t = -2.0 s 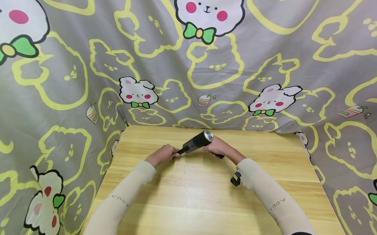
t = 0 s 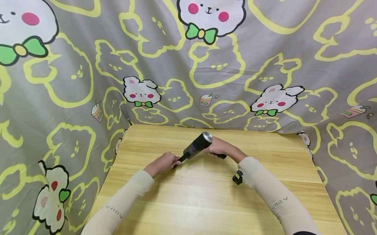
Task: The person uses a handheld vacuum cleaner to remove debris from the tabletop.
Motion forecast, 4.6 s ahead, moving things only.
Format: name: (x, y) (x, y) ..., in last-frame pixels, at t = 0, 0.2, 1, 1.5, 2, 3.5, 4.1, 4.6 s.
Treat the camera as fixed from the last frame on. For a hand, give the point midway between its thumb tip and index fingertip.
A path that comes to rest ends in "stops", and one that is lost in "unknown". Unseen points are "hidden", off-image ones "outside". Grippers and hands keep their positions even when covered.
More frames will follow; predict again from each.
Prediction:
black handheld vacuum cleaner: (197, 145) (197, 145) (197, 144) (198, 146) (200, 148) (206, 145) (210, 145) (212, 143)
left hand: (180, 165) (179, 166) (179, 165) (179, 166) (181, 171) (190, 168) (193, 168) (196, 164)
right hand: (205, 153) (205, 153) (204, 152) (206, 154) (208, 156) (216, 151) (219, 151) (222, 149)

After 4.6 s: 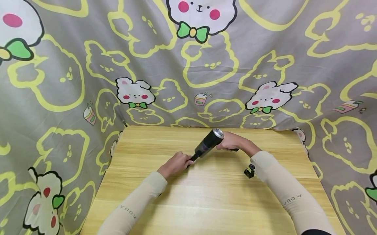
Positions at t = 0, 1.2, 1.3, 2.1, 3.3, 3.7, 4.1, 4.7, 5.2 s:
black handheld vacuum cleaner: (208, 142) (219, 145) (222, 146) (229, 148) (219, 138) (215, 138) (214, 139) (210, 139) (205, 139)
left hand: (192, 164) (198, 164) (200, 165) (206, 164) (198, 153) (194, 153) (192, 155) (188, 154) (184, 154)
right hand: (218, 149) (228, 153) (231, 156) (239, 159) (227, 149) (223, 148) (220, 150) (217, 149) (212, 148)

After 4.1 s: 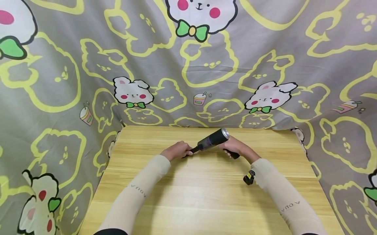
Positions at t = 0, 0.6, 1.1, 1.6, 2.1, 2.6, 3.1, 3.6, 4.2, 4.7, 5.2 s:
black handheld vacuum cleaner: (213, 139) (209, 139) (204, 139) (202, 141) (202, 142) (205, 142) (210, 142) (216, 142) (219, 143) (225, 146) (228, 148)
left hand: (191, 155) (187, 155) (183, 154) (181, 157) (182, 160) (184, 161) (190, 160) (195, 160) (198, 161) (201, 162) (204, 164)
right hand: (220, 150) (216, 149) (211, 149) (209, 150) (209, 151) (213, 152) (219, 152) (224, 151) (227, 154) (232, 157) (237, 160)

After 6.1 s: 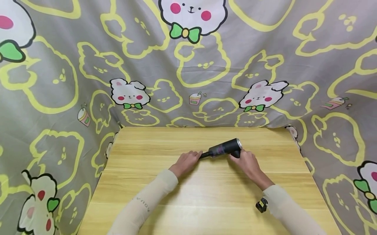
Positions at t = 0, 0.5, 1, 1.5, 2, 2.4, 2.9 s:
left hand: (199, 156) (198, 155) (193, 152) stops

